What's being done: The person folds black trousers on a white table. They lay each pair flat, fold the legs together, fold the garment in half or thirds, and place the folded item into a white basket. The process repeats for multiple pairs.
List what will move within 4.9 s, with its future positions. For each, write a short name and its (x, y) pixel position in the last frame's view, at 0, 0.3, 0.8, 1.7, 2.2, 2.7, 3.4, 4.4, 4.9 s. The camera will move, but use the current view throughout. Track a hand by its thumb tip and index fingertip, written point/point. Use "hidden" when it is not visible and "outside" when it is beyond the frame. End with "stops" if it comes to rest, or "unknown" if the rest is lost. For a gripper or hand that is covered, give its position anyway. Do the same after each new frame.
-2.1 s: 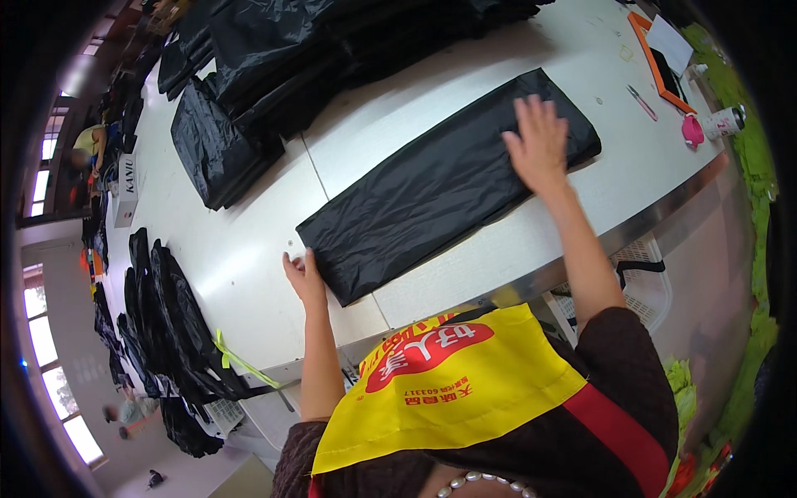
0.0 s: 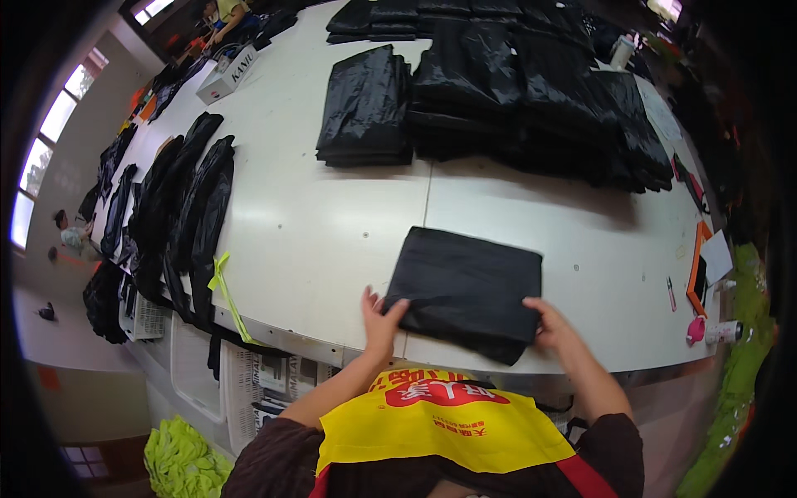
black trousers: (467, 291) (359, 282) (351, 83) (363, 91) (362, 104) (362, 104) (362, 81) (384, 88) (369, 79)
black trousers: (212, 205) (212, 205) (212, 205) (212, 205) (200, 221) (326, 281) (334, 283) (367, 305) (349, 286)
left hand: (404, 300)/(373, 288) (327, 288)/(336, 283) (324, 78)/(318, 79) (322, 102)/(321, 104) (196, 222)/(193, 228) (321, 334)/(315, 328) (333, 336)/(326, 330) (342, 371)/(347, 364) (341, 349)/(332, 342)
right hand: (526, 301)/(519, 303) (395, 314)/(399, 297) (349, 128)/(355, 132) (410, 161)/(409, 166) (382, 280)/(387, 272) (365, 165)/(367, 181) (371, 113)/(372, 125) (376, 76)/(398, 58) (389, 120)/(383, 90)

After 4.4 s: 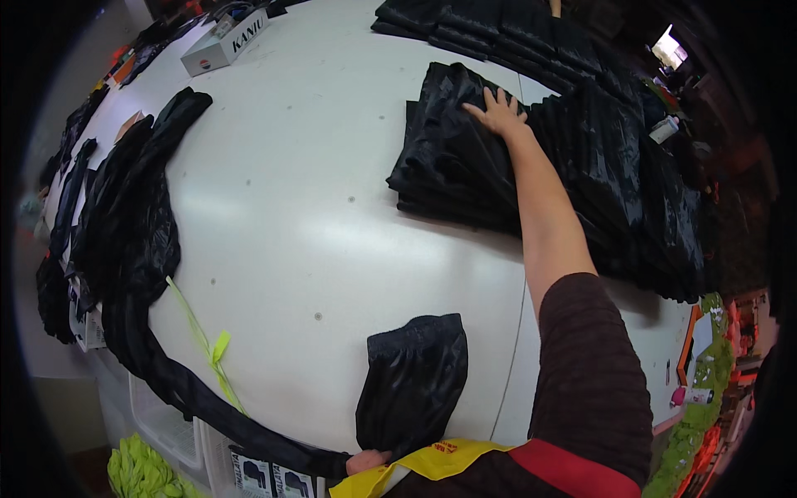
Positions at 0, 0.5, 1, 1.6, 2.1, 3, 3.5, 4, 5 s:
black trousers: (467, 124) (494, 126) (539, 184) stops
black trousers: (408, 392) (407, 392) (403, 430) outside outside outside outside outside outside
left hand: (387, 467)/(390, 457) (403, 458)/(391, 453) (400, 458)/(392, 451) (513, 484)/(520, 462) (386, 478)/(372, 469) outside outside outside unknown
right hand: (462, 106)/(486, 88) (489, 186)/(495, 144) (420, 376)/(422, 333) outside outside/(620, 495) outside outside outside unknown

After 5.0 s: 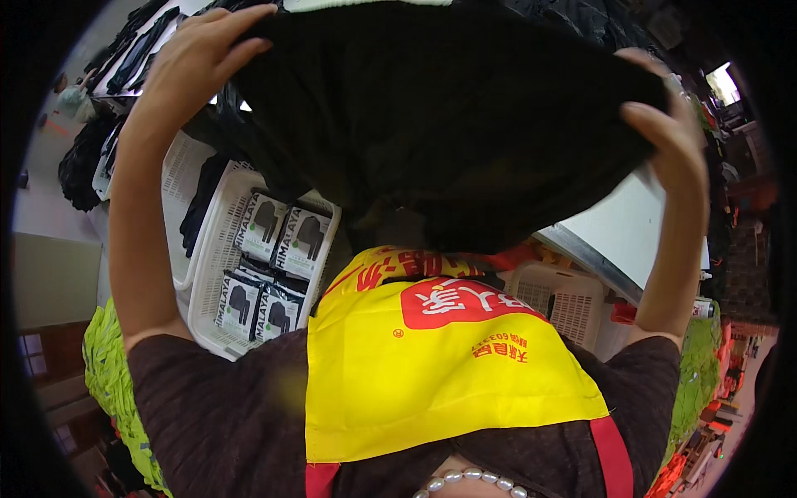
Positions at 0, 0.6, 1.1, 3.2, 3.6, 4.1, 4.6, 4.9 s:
black trousers: (436, 124) (367, 263) (323, 127) outside (492, 122) (501, 125) (476, 97) (473, 94)
left hand: (249, 43)/(266, 9) (174, 129)/(178, 114) (277, 21)/(294, 19) outside (520, 215)/(523, 208) (434, 123)/(428, 120) (320, 49)/(316, 56) (321, 52)/(310, 61)
right hand: (631, 113)/(636, 61) (578, 356)/(569, 311) (400, 11)/outside unknown

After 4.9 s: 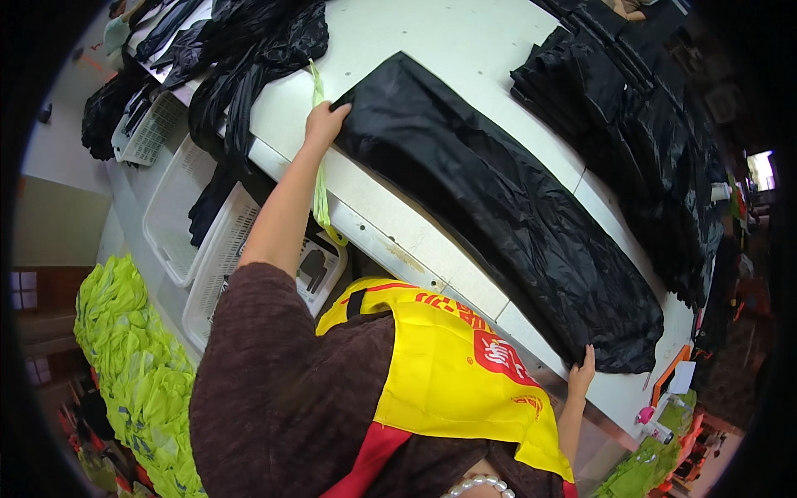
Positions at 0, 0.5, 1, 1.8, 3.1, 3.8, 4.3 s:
black trousers: (511, 205) (519, 216) (583, 218) (521, 228) (516, 264) (544, 287) (545, 274)
left hand: (350, 104)/(336, 109) (344, 135)/(332, 120) outside (335, 123)/(329, 123) (336, 163)/(352, 146) (332, 176)/(350, 156) (365, 110)/(359, 112)
right hand: (579, 364)/(588, 344) (584, 362)/(599, 357) (675, 355)/(685, 339) (572, 377)/(584, 365) (542, 382)/(550, 362) (590, 389)/(598, 369) (607, 369)/(614, 375)

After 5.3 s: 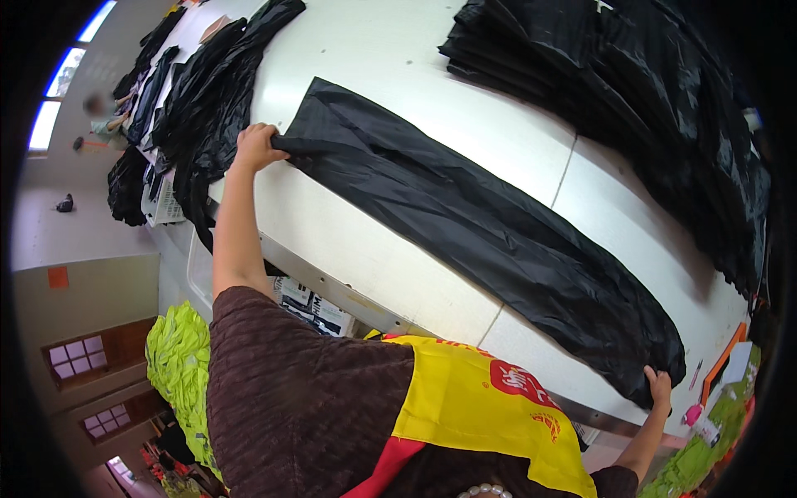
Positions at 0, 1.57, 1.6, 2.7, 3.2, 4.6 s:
black trousers: (486, 230) (495, 254) (499, 256) (629, 321) (610, 309) (653, 359)
left hand: (285, 154)/(275, 139) (268, 160)/(255, 170) (267, 166)/(259, 179) (634, 355)/(656, 352) (552, 294)/(574, 263) (677, 353)/(675, 349)
right hand: (648, 369)/(654, 379) (613, 303)/(640, 290) (612, 302)/(640, 291) (447, 339)/(464, 302) (609, 331)/(622, 327) (688, 355)/(682, 355)

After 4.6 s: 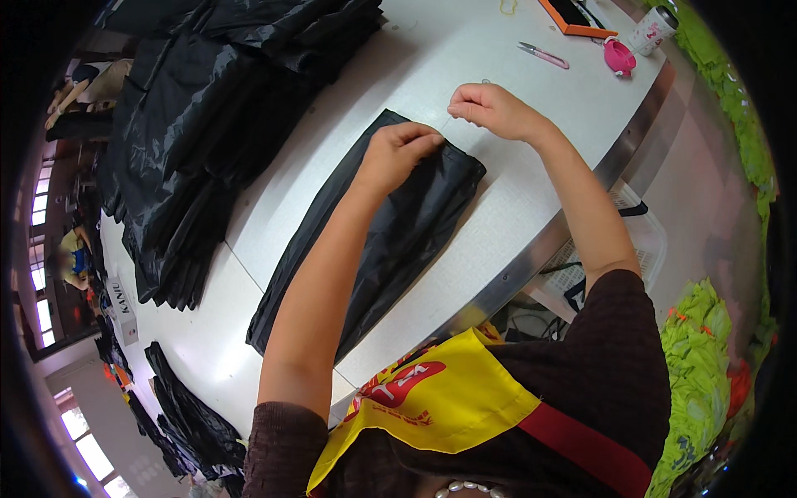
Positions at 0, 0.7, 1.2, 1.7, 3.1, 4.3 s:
black trousers: (380, 237) (369, 248) (369, 248) (369, 248) (387, 241) (342, 259)
pink thread snips: (544, 55) (527, 70) (454, 143) (500, 126) (470, 144) (545, 115)
left hand: (437, 139)/(439, 138) (384, 138)/(389, 138) (396, 132)/(399, 132) (502, 291)/(475, 261) (435, 122)/(436, 121) (277, 321)/(258, 314)
right hand: (452, 110)/(459, 117) (534, 75)/(537, 77) (469, 151)/(474, 137) (485, 142)/(483, 139) (469, 147)/(484, 149) (381, 204)/(385, 155)

